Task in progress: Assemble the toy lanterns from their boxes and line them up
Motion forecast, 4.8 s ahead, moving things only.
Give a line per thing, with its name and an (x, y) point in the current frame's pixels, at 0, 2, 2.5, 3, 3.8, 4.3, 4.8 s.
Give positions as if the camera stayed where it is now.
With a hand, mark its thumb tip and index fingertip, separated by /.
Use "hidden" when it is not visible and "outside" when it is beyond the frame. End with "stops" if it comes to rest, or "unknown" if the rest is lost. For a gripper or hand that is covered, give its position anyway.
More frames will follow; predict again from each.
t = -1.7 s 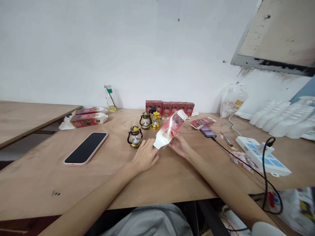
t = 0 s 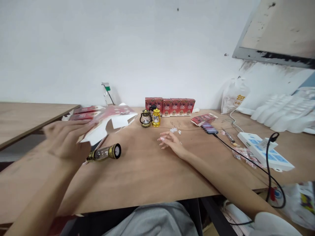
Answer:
black and gold toy lantern: (105, 153) (160, 135) (158, 136) (158, 137) (156, 136) stops
opened red lantern box with white flaps: (106, 123) hidden (84, 119) stops
right hand: (161, 137)/(161, 135) (167, 137)/(158, 130) (163, 139)/(154, 134) (160, 138)/(154, 135) (161, 133)/(160, 126) (164, 130)/(161, 130) (158, 134)/(161, 134)

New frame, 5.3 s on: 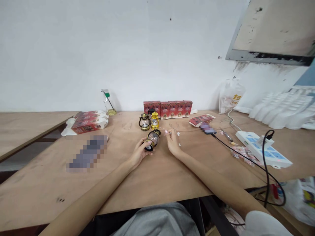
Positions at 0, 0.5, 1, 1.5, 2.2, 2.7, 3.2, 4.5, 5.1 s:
left hand: (152, 142)/(151, 139) (147, 139)/(147, 139) (140, 136)/(143, 139) (135, 134)/(139, 140) (140, 135)/(143, 143) (139, 135)/(141, 145) (140, 135)/(140, 141) stops
right hand: (166, 131)/(167, 135) (161, 136)/(161, 139) (162, 136)/(162, 141) (162, 136)/(161, 140) (164, 146)/(158, 144) (162, 141)/(160, 143) (158, 139)/(159, 143) (180, 128)/(180, 129) (182, 128)/(181, 125)

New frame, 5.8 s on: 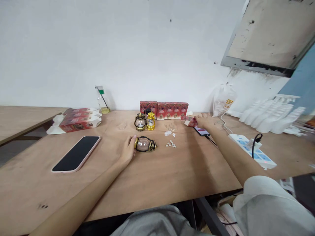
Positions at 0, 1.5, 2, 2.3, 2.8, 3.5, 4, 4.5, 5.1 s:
black and gold toy lantern: (145, 144) (137, 140) (137, 139) (141, 142) (145, 146) (146, 149) (145, 147) stops
left hand: (136, 135)/(137, 140) (142, 140)/(135, 130) (142, 139)/(135, 130) (148, 146)/(142, 133) (148, 149)/(148, 137) (149, 150)/(150, 140) stops
right hand: (197, 123)/(194, 119) (189, 123)/(190, 117) (184, 129)/(186, 117) (159, 148)/(159, 135) (145, 148)/(149, 146) (149, 145)/(148, 146) (150, 142)/(150, 144) (176, 132)/(176, 134) (176, 130)/(173, 133)

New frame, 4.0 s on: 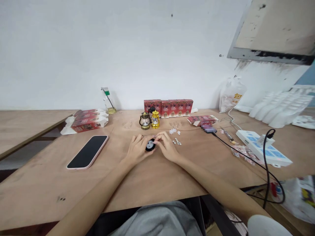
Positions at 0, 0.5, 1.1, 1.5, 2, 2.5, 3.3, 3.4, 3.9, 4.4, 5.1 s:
left hand: (154, 147)/(154, 137) (154, 147)/(153, 138) (154, 147)/(153, 139) (153, 147)/(153, 140) (154, 147)/(150, 142) (153, 147)/(151, 136) (153, 149)/(154, 136) (154, 149)/(155, 137) (150, 147)/(154, 135) (147, 147)/(154, 136) (148, 146)/(156, 135)
right hand: (155, 140)/(155, 142) (181, 130)/(181, 132) (181, 127)/(178, 131) (178, 130)/(175, 132) (171, 132)/(168, 129) (157, 146)/(156, 135) (154, 151)/(152, 140) (154, 150)/(152, 140) (152, 148)/(149, 142) stops

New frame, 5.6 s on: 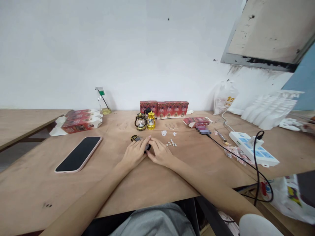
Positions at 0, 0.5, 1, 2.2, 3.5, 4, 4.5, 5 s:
black and gold toy lantern: (143, 143) (145, 144) (144, 144) (151, 141) (147, 149) stops
left hand: (145, 149)/(150, 137) (143, 149)/(153, 137) (146, 146)/(152, 137) (147, 146)/(148, 132) (144, 148)/(146, 142) (143, 148)/(146, 143) (142, 147)/(145, 143) (142, 148)/(145, 140)
right hand: (148, 150)/(145, 142) (148, 152)/(146, 143) (149, 151)/(147, 144) (152, 146)/(153, 134) (149, 153)/(145, 143) (149, 153)/(144, 143) stops

